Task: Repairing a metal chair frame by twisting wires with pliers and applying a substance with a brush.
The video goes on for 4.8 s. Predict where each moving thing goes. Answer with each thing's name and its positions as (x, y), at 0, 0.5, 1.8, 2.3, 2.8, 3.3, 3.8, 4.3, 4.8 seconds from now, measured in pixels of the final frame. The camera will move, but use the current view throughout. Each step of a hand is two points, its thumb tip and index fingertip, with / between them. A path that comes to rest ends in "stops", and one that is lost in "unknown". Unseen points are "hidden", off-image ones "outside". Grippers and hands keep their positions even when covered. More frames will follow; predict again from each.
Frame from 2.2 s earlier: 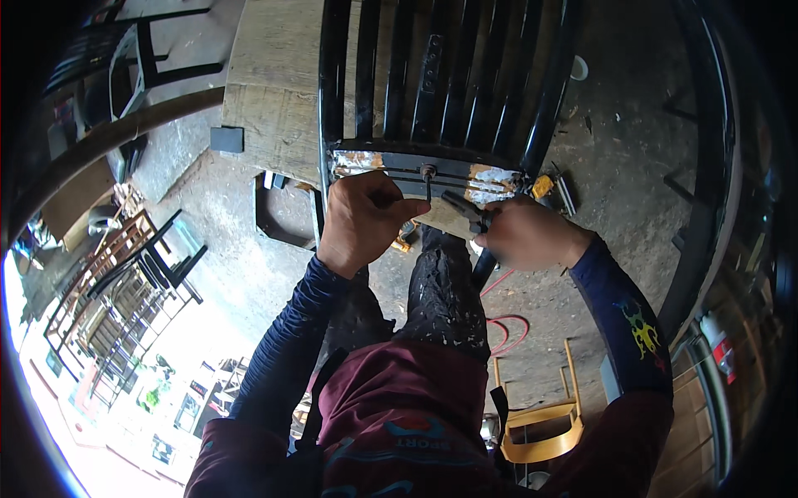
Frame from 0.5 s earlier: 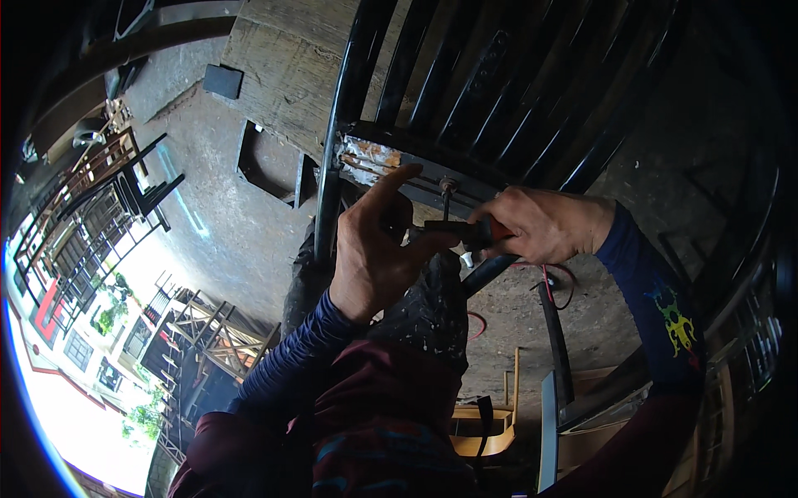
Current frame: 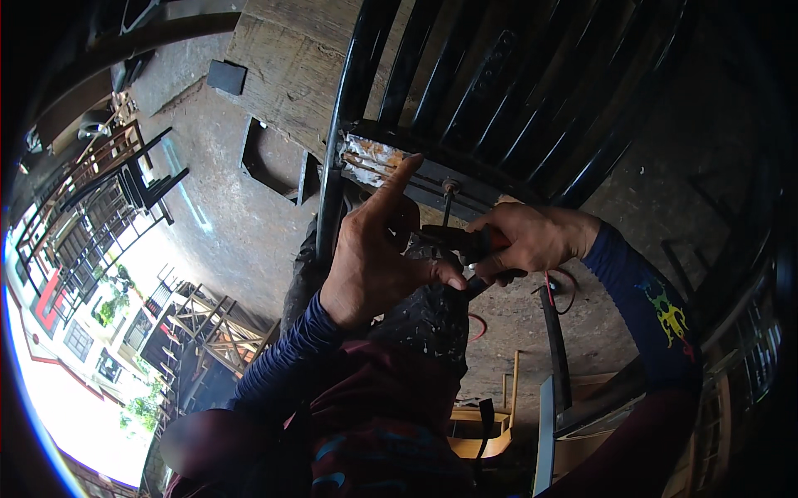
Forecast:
orange-handled pliers: (471, 242) hidden (419, 225) (422, 228) (410, 244) (401, 235) (392, 227) (508, 301) (555, 257)
bent metal rod: (448, 208) hidden (451, 204) (447, 204) (473, 205) (462, 205) (452, 204) (462, 203) (462, 203)
left hand: (455, 267)/(409, 159) (483, 160)/(478, 110) (438, 110)/(489, 82) (438, 135)/(462, 98) (513, 200)/(496, 104) (532, 282)/(558, 176) (499, 175)/(487, 101) (409, 256)/(421, 238) (461, 285)/(472, 275)
right hand: (477, 276)/(477, 266) (457, 285)/(485, 280) (410, 255)/(416, 243) (405, 264)/(405, 242) (385, 273)/(378, 247) (352, 235)/(361, 195) (365, 245)/(359, 208) (510, 318)/(519, 279) (557, 299)/(572, 281)

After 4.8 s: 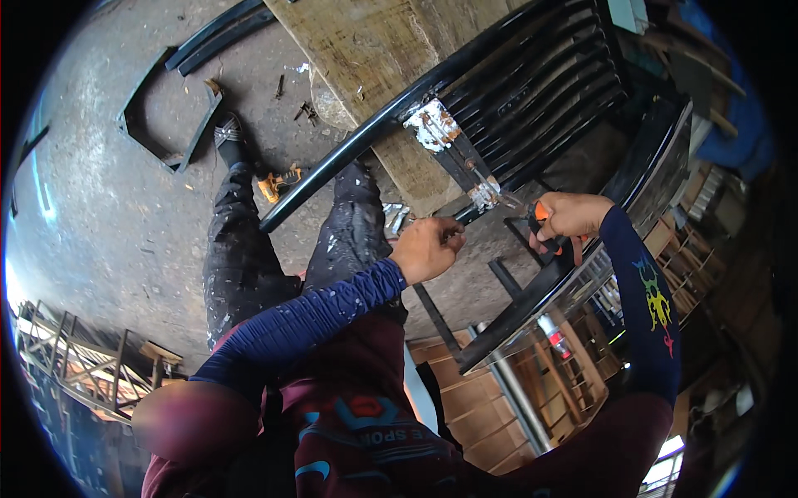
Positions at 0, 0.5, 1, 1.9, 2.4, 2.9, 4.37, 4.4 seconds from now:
orange-handled pliers: (534, 215) (543, 206) (536, 203) (493, 224) (434, 245) (433, 250) (532, 244) (532, 244)
bent metal rod: (484, 181) (484, 181) (484, 181) (474, 193) (423, 194) (442, 178) (473, 173) (472, 171)
left hand: (460, 236)/(457, 231) (527, 230)/(516, 210) (540, 205)/(537, 196) (505, 218)/(508, 234) (443, 230)/(423, 233) (458, 227)/(415, 216) (523, 197)/(556, 247) (524, 198)/(557, 249)
right hand: (543, 235)/(539, 228) (548, 227)/(552, 223) (541, 224)/(556, 234) (509, 261)/(488, 243) (405, 291)/(410, 279) (461, 235)/(452, 206) (515, 251)/(520, 251) (515, 252)/(520, 253)

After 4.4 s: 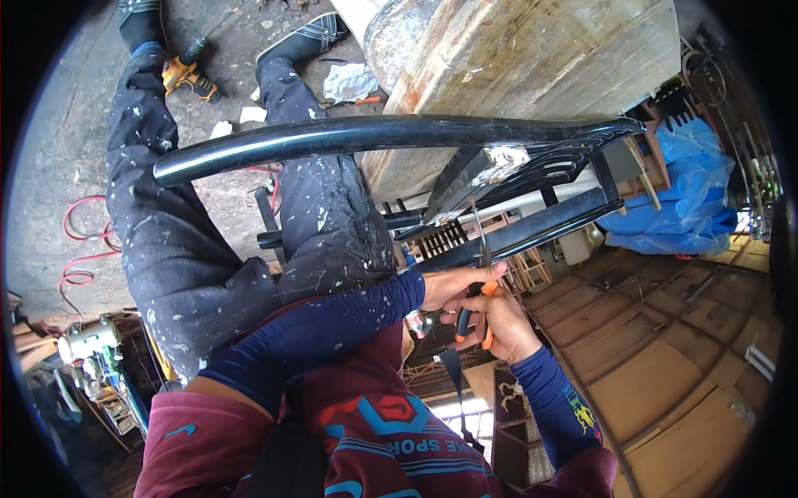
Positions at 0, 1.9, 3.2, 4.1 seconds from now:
orange-handled pliers: (480, 296) (455, 279) (479, 221) (468, 210)
bent metal rod: (479, 225) (474, 220) (481, 216) (476, 202)
left hand: (499, 263)/(494, 304) (443, 269)/(427, 275) (457, 205)/(450, 181) (536, 235)/(544, 228)
right hand: (464, 300)/(458, 292) (473, 297)/(477, 289) (484, 197)/(511, 205) (472, 194)/(503, 195)

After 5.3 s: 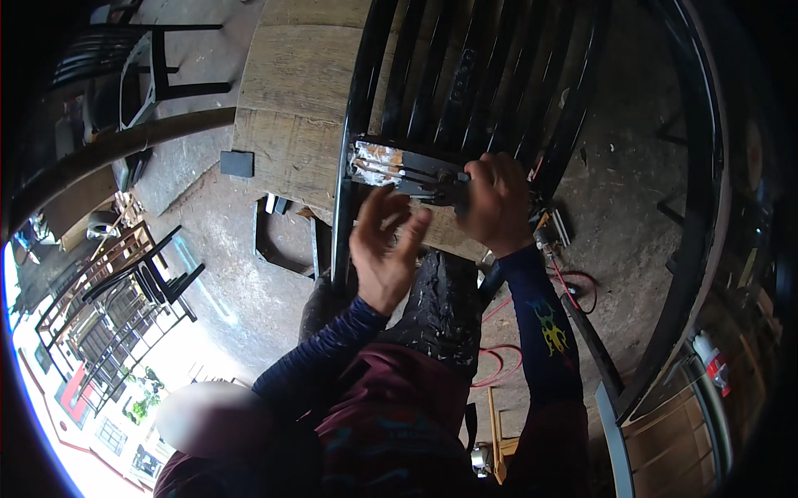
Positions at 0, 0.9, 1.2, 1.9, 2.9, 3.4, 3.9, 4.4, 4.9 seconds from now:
orange-handled pliers: (456, 193) hidden hidden (511, 222) (585, 222) (573, 234) (582, 198) (553, 174) (475, 157)
left hand: (421, 206)/(393, 185) (538, 217)/(534, 162) (531, 263)/(557, 213) (437, 257)/(439, 233) (520, 228)/(540, 219) (465, 193)/(465, 186) (484, 227)/(482, 202) (570, 205)/(585, 197) (498, 202)/(518, 181)
right hand: (467, 194)/(470, 172) (442, 207)/(473, 168) (433, 219)/(465, 186) (504, 243)/(528, 204) (604, 239)/(587, 198) (584, 250)/(564, 208) (605, 219)/(557, 170) (557, 172)/(525, 131) (483, 146)/(454, 142)

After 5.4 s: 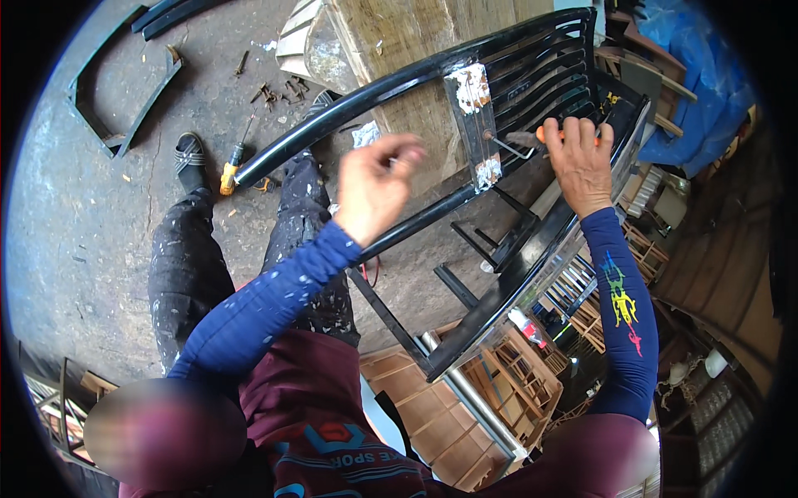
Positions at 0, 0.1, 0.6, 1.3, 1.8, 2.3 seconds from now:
orange-handled pliers: (540, 137) (554, 139) (464, 285) (481, 258) (562, 91) (536, 82)
black slatted chair frame: (501, 115) (501, 115) (484, 106) (460, 66) (494, 69) (477, 68)
bent metal rod: (509, 148) (509, 148) (509, 148) (509, 148) (509, 148) (484, 79)
left hand: (420, 158)/(424, 144) (391, 148)/(393, 135) (377, 264)/(362, 219) (283, 212)/(274, 197) (437, 134)/(433, 104) outside
right hand: (563, 146)/(556, 127) (575, 149)/(571, 127) (449, 305)/(452, 297) (475, 280)/(459, 242) (569, 107)/(572, 60) (551, 86)/(538, 51)

